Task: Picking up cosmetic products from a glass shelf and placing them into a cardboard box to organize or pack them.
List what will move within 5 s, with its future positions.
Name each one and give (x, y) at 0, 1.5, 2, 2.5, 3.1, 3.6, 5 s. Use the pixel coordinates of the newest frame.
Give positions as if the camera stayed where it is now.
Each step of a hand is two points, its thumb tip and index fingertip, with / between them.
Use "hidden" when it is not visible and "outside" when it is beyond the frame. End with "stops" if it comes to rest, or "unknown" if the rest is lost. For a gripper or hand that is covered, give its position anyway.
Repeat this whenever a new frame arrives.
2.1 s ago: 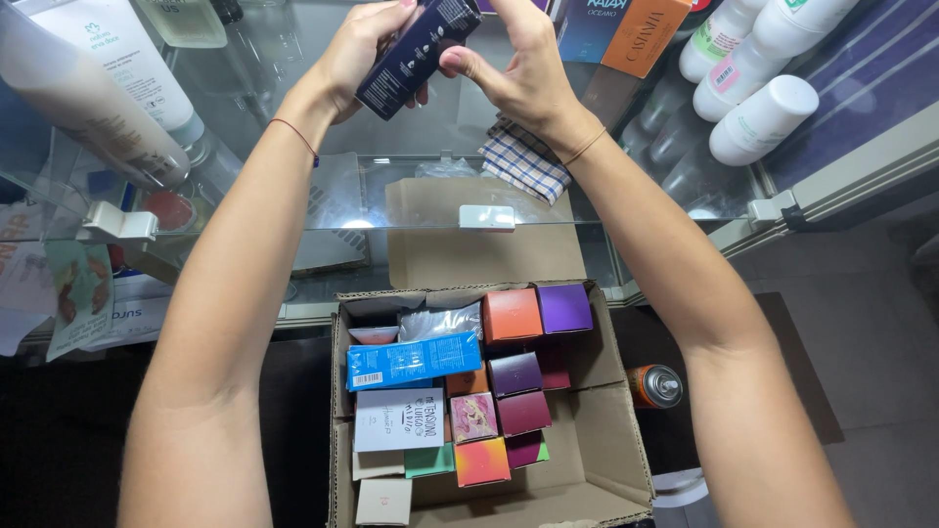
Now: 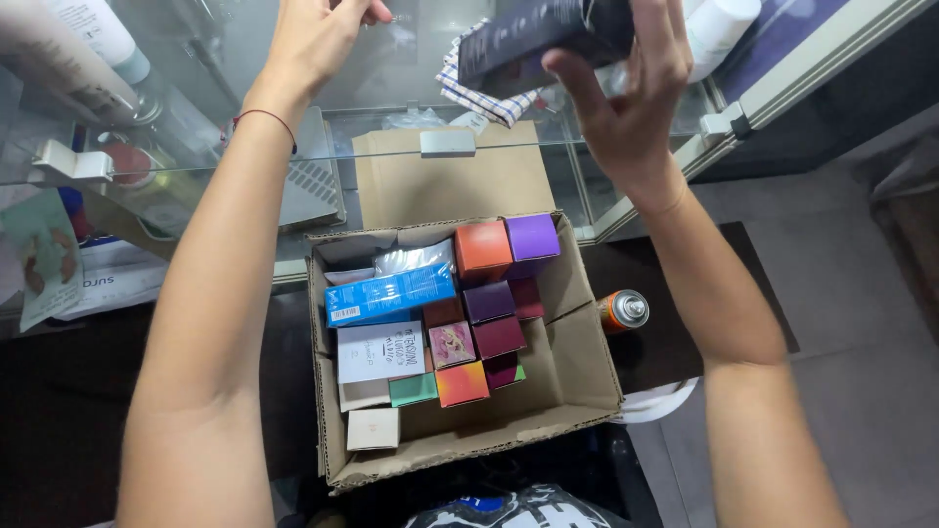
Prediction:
left hand: outside/(384, 29) outside/(387, 19) outside/(384, 17) (389, 12)/outside (414, 45)/outside (419, 53)/outside outside

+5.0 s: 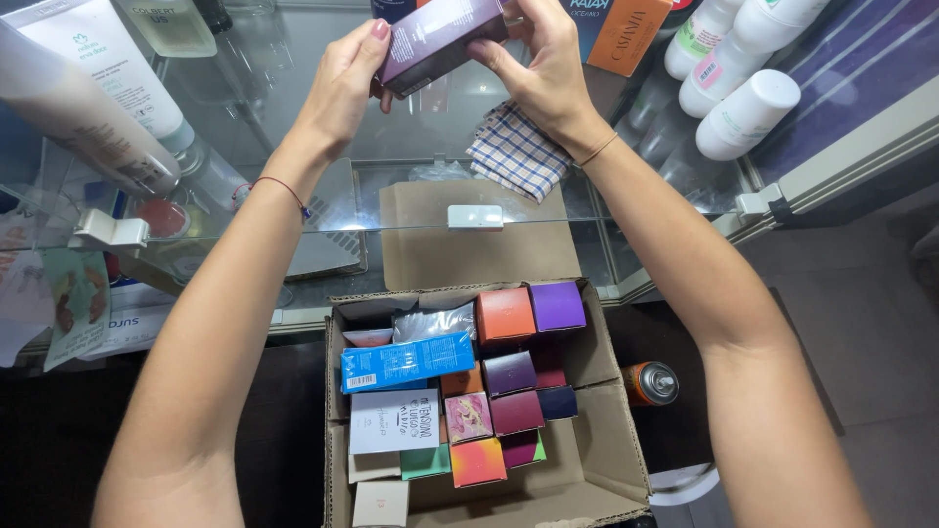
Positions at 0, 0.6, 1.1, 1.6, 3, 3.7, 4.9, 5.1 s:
plum purple carton: (442, 41) (460, 53) (461, 55) hidden (559, 437) stops
orange Castanha box: (627, 35) (627, 35) (627, 35) (627, 35) (627, 35) (612, 39) (446, 58) (448, 60)
left hand: (386, 22)/(398, 66) (436, 86)/(413, 42) (436, 88)/(418, 43) (419, 74)/(401, 72) (410, 73)/(404, 82) (410, 71)/(401, 90) (449, 137)/(419, 47) (449, 133)/(412, 58)
right hand: (469, 40)/(481, 4) (488, 17)/outside (480, 26)/outside unknown

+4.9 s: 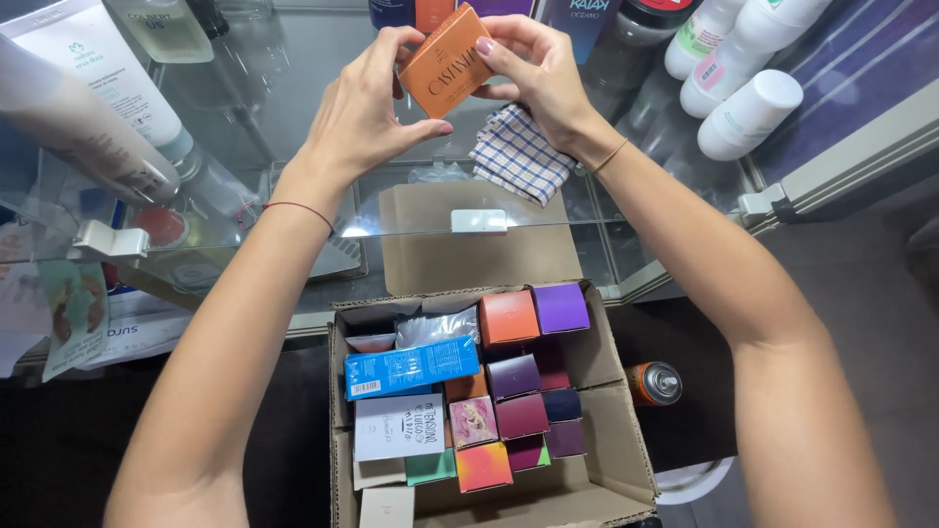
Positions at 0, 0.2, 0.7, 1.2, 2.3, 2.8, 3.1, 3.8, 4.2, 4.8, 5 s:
orange Castanha box: (448, 62) (450, 63) (452, 64) (446, 54) (451, 50) (450, 51) (461, 57) (601, 373) (577, 363) stops
left hand: (451, 140)/(420, 50) (450, 136)/(413, 61) (449, 130)/(407, 67) (435, 77)/(406, 67) (434, 92)/(420, 69) (435, 92)/(424, 70) (435, 97)/(425, 59) (433, 87)/(406, 78) (431, 86)/(413, 72) stops
right hand: (479, 46)/(469, 34) (490, 34)/(471, 33) (492, 33)/(474, 20) (479, 57)/(472, 13) (480, 56)/(478, 11) (481, 52)/(474, 8) (490, 60)/(498, 22) (639, 382)/(624, 383) (592, 359)/(583, 364) (581, 390)/(579, 329) (586, 388)/(582, 346)

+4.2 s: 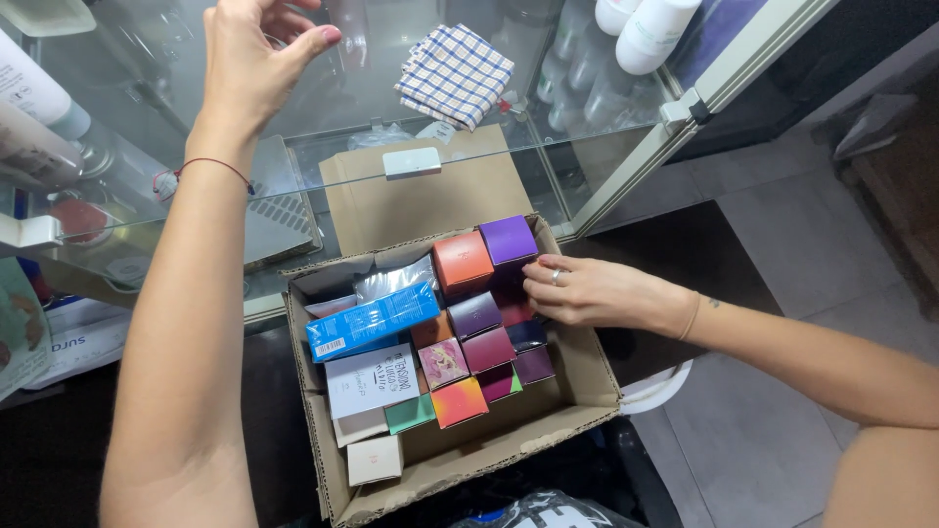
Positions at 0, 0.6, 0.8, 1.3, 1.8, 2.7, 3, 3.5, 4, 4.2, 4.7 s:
orange Castanha box: (534, 293) (542, 295) (542, 298) (547, 291) (560, 248) (540, 272) (534, 274) (523, 279) stops
left hand: (339, 27)/(317, 14) (332, 25)/(322, 15) (331, 24)/(321, 14) (330, 25)/(323, 12) (325, 27)/(324, 15) (328, 28)/(322, 16) (328, 30)/(322, 17) (331, 34)/(324, 20) (333, 44)/(328, 32) (339, 49)/(329, 26) (378, 87)/outside
right hand: (546, 286)/(540, 293) (545, 322)/(535, 266) (550, 320)/(541, 282) (556, 313)/(556, 274) (579, 280)/(556, 229) (539, 284)/(537, 254) (562, 260)/(551, 262) (534, 163)/(528, 153) outside outside outside

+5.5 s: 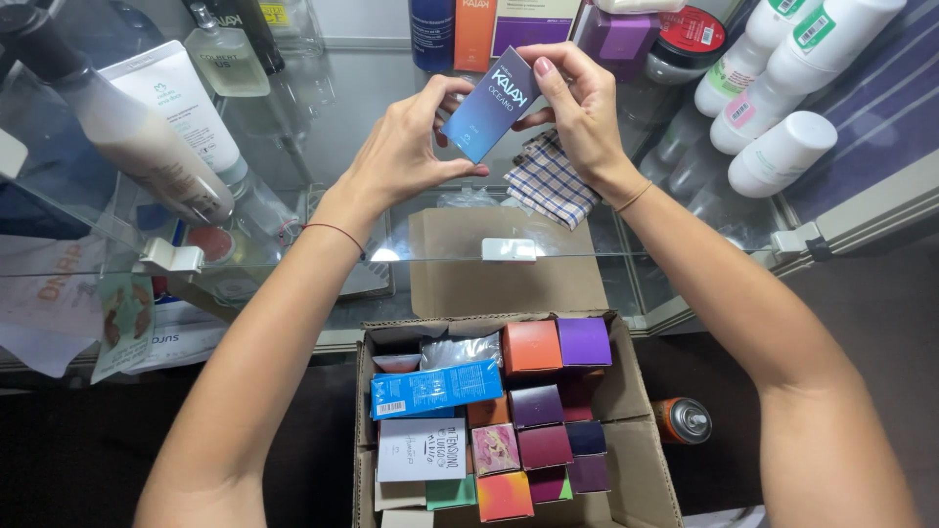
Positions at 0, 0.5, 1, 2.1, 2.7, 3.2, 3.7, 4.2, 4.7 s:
blue Kaiak Oceano box: (491, 104) (495, 103) (489, 71) (490, 89) stops
left hand: (492, 177)/(472, 96) (490, 174)/(464, 104) (479, 126)/(463, 73) (481, 136)/(450, 125) (474, 122)/(456, 126) (474, 118)/(456, 127) (473, 119)/(452, 120) (464, 101)/(461, 103) (473, 125)/(461, 79)
right hand: (538, 62)/(516, 59) (541, 65)/(523, 58) (532, 74)/(527, 22) (524, 81)/(524, 42) (535, 75)/(524, 40) (534, 76)/(523, 42) (531, 76)/(519, 45) (511, 102)/(529, 64) (501, 116)/(522, 49)

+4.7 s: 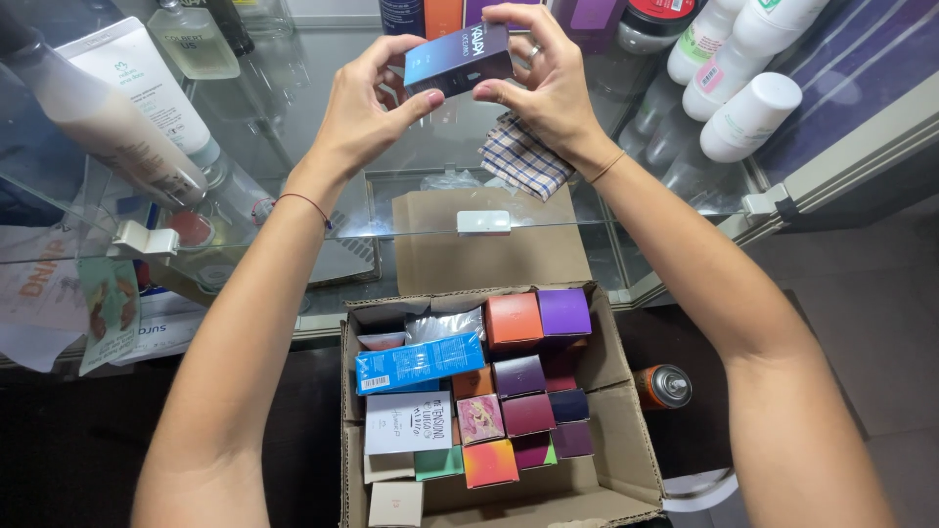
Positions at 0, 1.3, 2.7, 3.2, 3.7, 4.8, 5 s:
blue Kaiak Oceano box: (458, 62) (595, 383) (578, 366) stops
white plastic-wrapped soap bar: hidden hidden hidden hidden (517, 21) (459, 67) (458, 64)
left hand: (442, 97)/(428, 51) (426, 100)/(399, 92) (428, 107)/(420, 94) (434, 109)/(425, 101) (444, 115)/(417, 45) (439, 119)/(429, 50) (436, 111)/(423, 48)
right hand: (468, 86)/(485, 17) (621, 402)/(585, 355) unknown

